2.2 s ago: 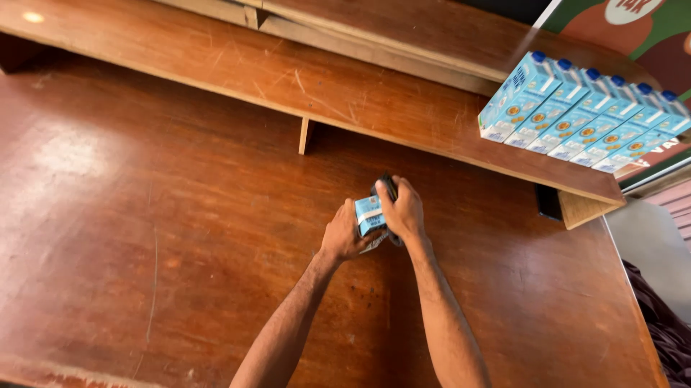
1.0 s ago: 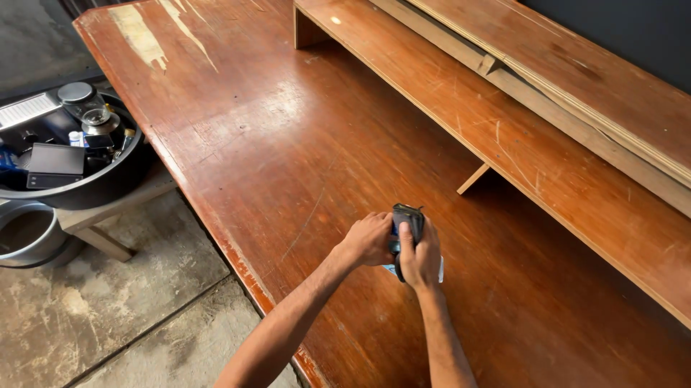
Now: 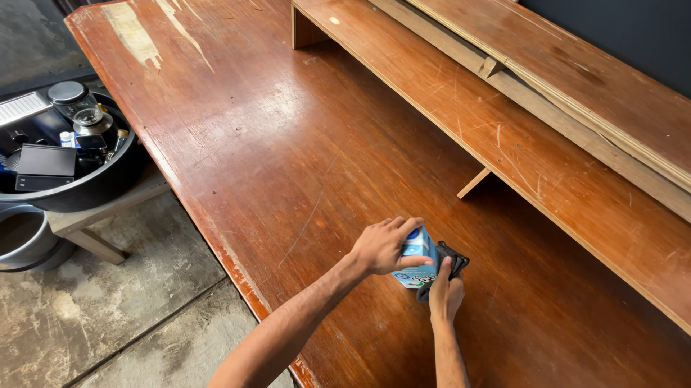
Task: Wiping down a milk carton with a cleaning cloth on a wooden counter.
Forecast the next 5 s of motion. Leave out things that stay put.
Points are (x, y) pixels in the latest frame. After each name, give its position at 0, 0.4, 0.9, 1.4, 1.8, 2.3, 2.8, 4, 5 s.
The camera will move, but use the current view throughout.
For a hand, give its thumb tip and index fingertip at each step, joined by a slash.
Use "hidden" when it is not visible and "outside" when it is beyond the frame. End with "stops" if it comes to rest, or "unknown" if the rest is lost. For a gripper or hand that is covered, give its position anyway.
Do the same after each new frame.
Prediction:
light blue milk carton: (417, 259) (428, 266) (410, 255) (418, 256) (412, 250) (401, 227) (392, 222) (393, 228) (384, 237)
dark gray and yellow cleaning cloth: (447, 265) (446, 253) (425, 239) (444, 252) (448, 252) (412, 236) (411, 221) (399, 217) (405, 228)
left hand: (429, 265)/(423, 222) (458, 266)/(438, 232) (421, 242)/(407, 222) (418, 237)/(403, 223) (402, 220)/(394, 219) (406, 207)/(389, 212) (404, 191)/(402, 185) (413, 201)/(419, 202) (372, 214)/(375, 211)
right hand: (449, 259)/(431, 281) (473, 246)/(456, 227) (438, 236)/(430, 223) (461, 253)/(451, 249) (438, 253)/(460, 249) (408, 229)/(435, 217) (414, 205)/(429, 212) (409, 215)/(426, 213) (409, 214)/(420, 218)

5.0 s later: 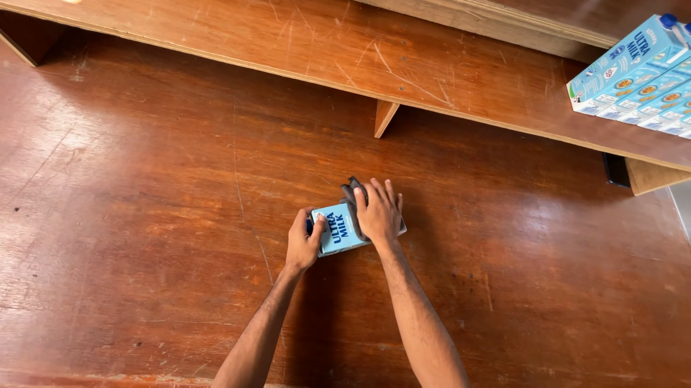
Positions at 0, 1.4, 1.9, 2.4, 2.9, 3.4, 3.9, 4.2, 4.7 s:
light blue milk carton: (348, 227) (398, 221) (432, 218) (434, 218) (406, 212) (410, 217) (424, 222) (421, 229) (416, 232)
dark gray and yellow cleaning cloth: (358, 205) (418, 220) (450, 213) (453, 226) (434, 209) (439, 207) (461, 217) (441, 221) (427, 208)
left hand: (322, 215)/(318, 209) (400, 208)/(383, 199) (431, 240)/(430, 198) (424, 243)/(448, 190) (408, 222)/(386, 189) (407, 224)/(382, 196) (406, 245)/(391, 213) (413, 253)/(403, 221) (415, 254)/(395, 229)
right hand: (355, 191)/(362, 185) (419, 228)/(420, 226) (466, 214)/(464, 202) (460, 214)/(454, 201) (440, 196)/(437, 196) (447, 194)/(439, 198) (465, 192)/(467, 204) (451, 208)/(441, 195) (426, 206)/(426, 199)

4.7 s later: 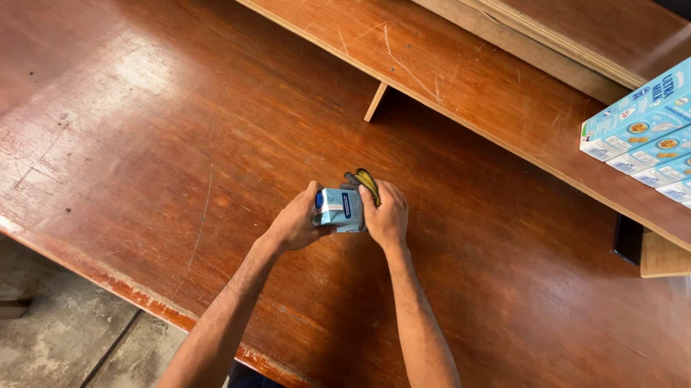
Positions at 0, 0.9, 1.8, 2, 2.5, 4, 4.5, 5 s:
light blue milk carton: (343, 209) (354, 211) (365, 227) (368, 222) (377, 217) (364, 198) (349, 194) (343, 196)
dark gray and yellow cleaning cloth: (364, 190) (397, 195) (379, 214) (391, 204) (411, 206) (384, 184) (370, 215) (367, 222)
left hand: (334, 230)/(323, 198) (345, 209)/(324, 191) (364, 255)/(353, 180) (357, 254)/(347, 178) (391, 242)/(351, 171) (365, 225)/(354, 182) (346, 209)/(333, 169) (344, 206)/(319, 181)
right hand: (361, 187)/(368, 183) (399, 193)/(408, 199) (371, 209)/(378, 189) (387, 199)/(397, 192) (412, 201)/(415, 206) (364, 152)/(363, 169) (361, 181)/(361, 191) (373, 191)/(374, 205)

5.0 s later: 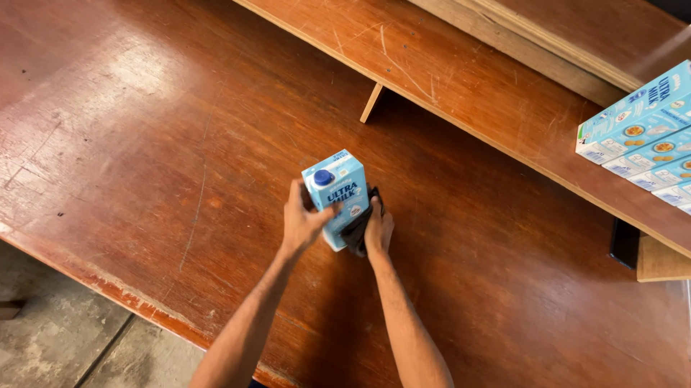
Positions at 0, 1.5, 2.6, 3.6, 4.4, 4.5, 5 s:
light blue milk carton: (339, 197) (242, 213) (68, 214) (36, 240) (178, 233) (170, 234) (165, 231)
dark gray and yellow cleaning cloth: (363, 224) (307, 211) (154, 211) (125, 238) (159, 220) (141, 220) (151, 214)
left hand: (340, 207)/(315, 182) (235, 206)/(251, 209) (86, 209)/(86, 215) (5, 229)/(45, 231) (191, 258)/(169, 214) (189, 259)/(169, 210) (181, 241)/(158, 203)
right hand: (369, 193)/(370, 207) (303, 186)/(270, 196) (148, 212)/(159, 182) (94, 235)/(129, 231) (158, 216)/(165, 198) (135, 228)/(130, 207) (137, 218)/(125, 202)

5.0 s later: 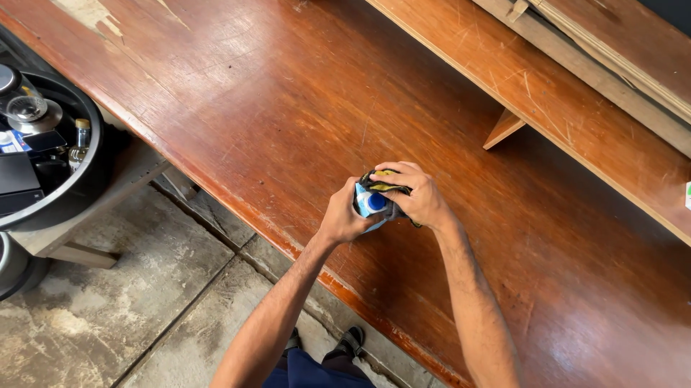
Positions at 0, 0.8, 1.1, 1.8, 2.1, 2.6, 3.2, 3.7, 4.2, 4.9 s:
light blue milk carton: (371, 205) (369, 208) (379, 203) (379, 206) (387, 203) (389, 204) (378, 212) (387, 201) (377, 217) (393, 211)
dark gray and yellow cleaning cloth: (389, 189) (357, 181) (397, 187) (405, 200) (407, 214) (419, 206) (382, 193) (407, 186) (376, 195) (412, 183)
left hand: (385, 215)/(368, 182) (390, 210)/(375, 172) (388, 216)/(372, 183) (383, 220)/(374, 192) (390, 219)/(376, 191) (398, 219)/(376, 194) (391, 219)/(375, 196) (395, 211)/(380, 186) (396, 212)/(381, 191) (409, 234)/(386, 196)
right hand: (377, 190)/(370, 176) (356, 190)/(344, 177) (389, 187)/(384, 173) (401, 210)/(405, 190) (402, 226)/(402, 206) (420, 204)/(422, 186) (386, 182)/(386, 193) (402, 166)/(409, 174) (364, 190)/(371, 187) (414, 164)/(415, 176)

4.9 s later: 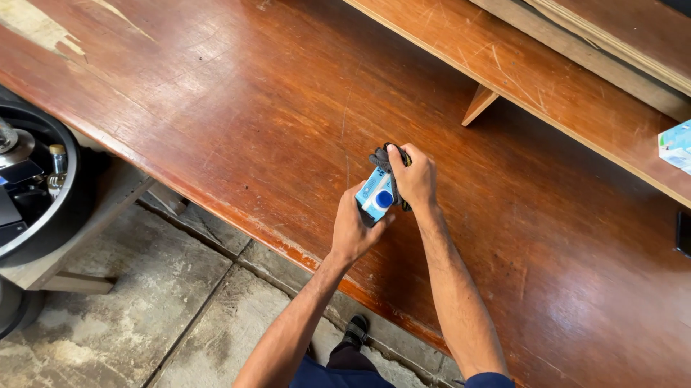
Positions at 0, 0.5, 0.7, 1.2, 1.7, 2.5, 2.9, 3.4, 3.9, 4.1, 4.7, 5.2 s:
light blue milk carton: (377, 197) (370, 211) (372, 201) (377, 176) (380, 176) (377, 216) (344, 217) (356, 220) (385, 213) (396, 214) (398, 214) (416, 203)
dark gray and yellow cleaning cloth: (392, 167) (383, 172) (392, 169) (401, 186) (385, 223) (382, 187) (342, 193) (353, 202) (416, 207) (432, 216) (410, 195) (434, 199)
left hand: (395, 218)/(367, 184) (389, 190)/(379, 169) (379, 188)/(372, 166) (383, 173)/(357, 161) (385, 170)/(358, 159) (382, 207)/(385, 186) (329, 195)/(326, 177) (363, 232)/(331, 190) (382, 227)/(369, 179) (388, 231)/(382, 184) (399, 231)/(396, 192) (413, 210)/(411, 159)
right hand: (391, 148)/(394, 160) (376, 156)/(380, 161) (402, 155)/(395, 161) (403, 196)/(416, 175) (383, 220)/(389, 205) (387, 163)/(384, 169) (348, 172)/(346, 181) (363, 186)/(363, 189) (419, 190)/(420, 195) (435, 197)/(437, 201) (408, 191)/(406, 185) (439, 192)/(438, 194)

